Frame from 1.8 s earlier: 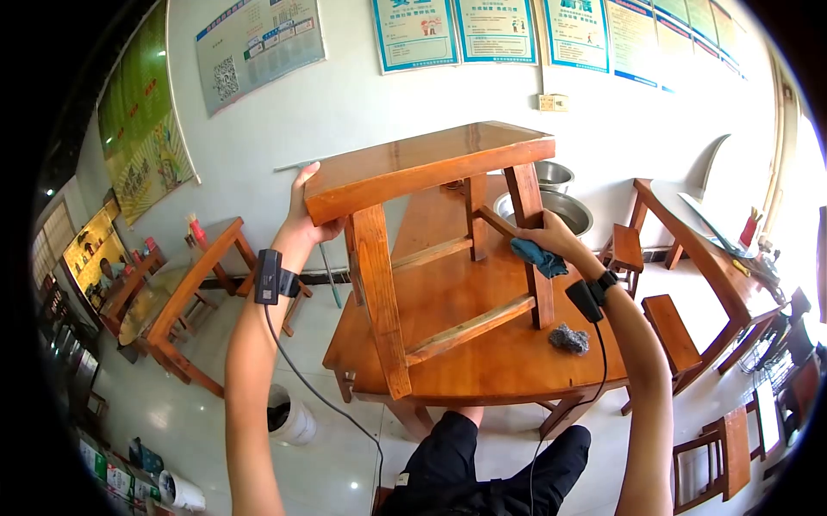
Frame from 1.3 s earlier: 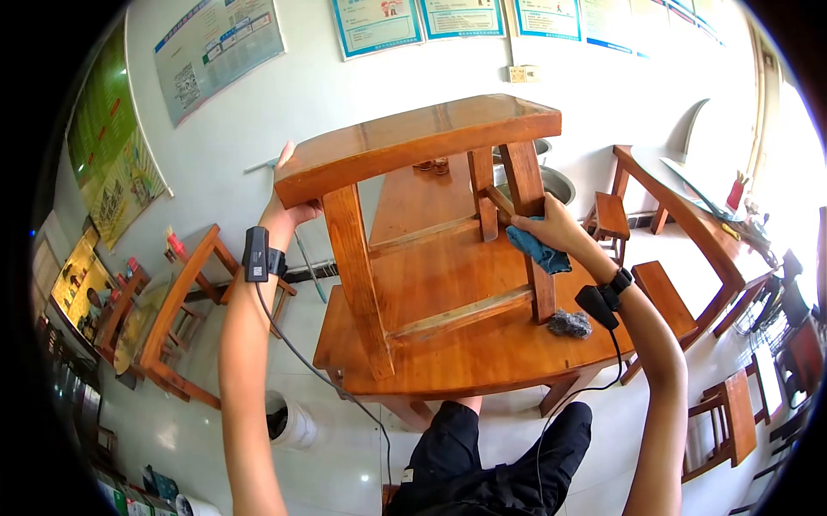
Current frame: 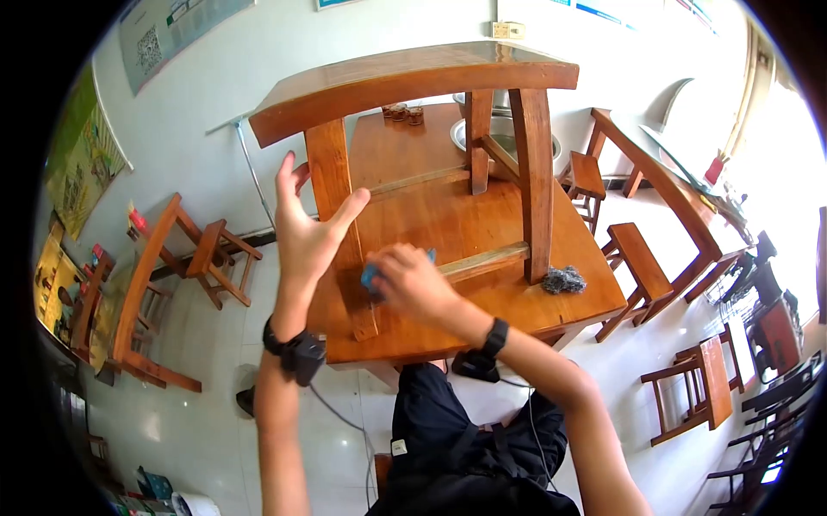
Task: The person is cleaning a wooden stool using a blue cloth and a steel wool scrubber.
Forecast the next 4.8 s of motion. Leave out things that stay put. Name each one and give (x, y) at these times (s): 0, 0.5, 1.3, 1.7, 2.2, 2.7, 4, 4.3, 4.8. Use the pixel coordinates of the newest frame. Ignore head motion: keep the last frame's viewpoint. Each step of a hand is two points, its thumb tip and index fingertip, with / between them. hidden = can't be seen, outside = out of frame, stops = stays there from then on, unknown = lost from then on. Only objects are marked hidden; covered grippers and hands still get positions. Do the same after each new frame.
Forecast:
wooden stool: (413, 86) (420, 83) (415, 85) (422, 83) (393, 89) (409, 88) (386, 115) (384, 109) (368, 116)
blue cloth: (377, 275) (444, 268) (402, 278) (484, 255) (583, 239) (567, 250) stops
left hand: (356, 195)/(293, 153) (354, 185)/(318, 154) (355, 185)/(318, 156) (355, 184)/(319, 156) (349, 185)/(317, 154) (351, 183)/(320, 158) (345, 208)/(300, 173) (344, 205)/(299, 173) (350, 200)/(307, 166)
right hand: (388, 268)/(384, 242) (434, 289)/(427, 268) (387, 301)/(376, 283) (481, 271)/(470, 253) (597, 243)/(587, 224) (565, 288)/(556, 266) (540, 139)/(543, 137) stops

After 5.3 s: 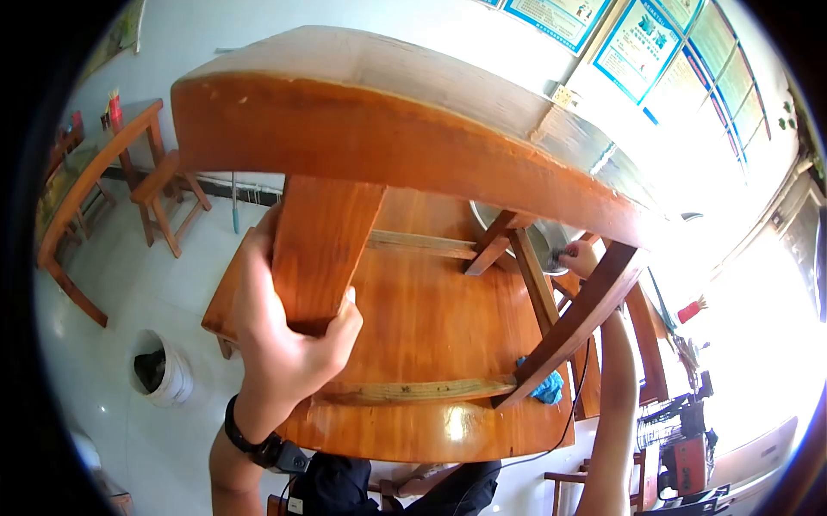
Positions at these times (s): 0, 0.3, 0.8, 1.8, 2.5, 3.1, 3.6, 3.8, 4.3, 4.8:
wooden stool: (426, 152) (464, 154) (516, 173) (540, 177) (500, 167) (508, 174) (576, 367) (580, 366) (584, 361) (579, 371)
steel wool scrubber: (557, 259) (563, 260) (578, 364) (525, 414) (454, 412) (413, 403) (477, 411) (416, 405) (430, 406) (415, 407)
left hand: (336, 298)/(289, 211) (336, 292)/(292, 213) (345, 293)/(307, 222) (350, 295)/(310, 217) (347, 296)/(310, 219) stops
right hand: (568, 251)/(568, 249) (570, 266)/(567, 262) (588, 360)/(578, 344) (526, 412)/(539, 400) (449, 403)/(458, 391) (380, 405)/(378, 389) (462, 408)/(464, 390) (394, 406)/(391, 390) (423, 403)/(428, 387) (389, 405)/(391, 393)

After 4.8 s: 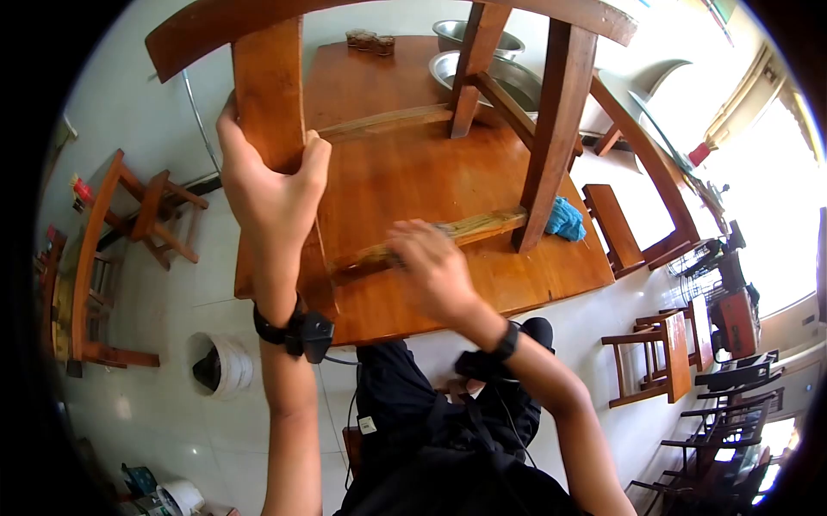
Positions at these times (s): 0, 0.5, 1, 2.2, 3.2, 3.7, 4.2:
wooden stool: (553, 135) (536, 142) (467, 154) (508, 142) (476, 136) (515, 136) (527, 137)
steel wool scrubber: (420, 243) (408, 249) (427, 252) (462, 237) (518, 232) (541, 234) (525, 239)
right hand: (400, 255)/(394, 239) (391, 265)/(380, 252) (408, 256)/(397, 245) (448, 240)/(440, 230) (506, 218)/(503, 208) (530, 225)/(540, 210) (512, 230)/(521, 214)

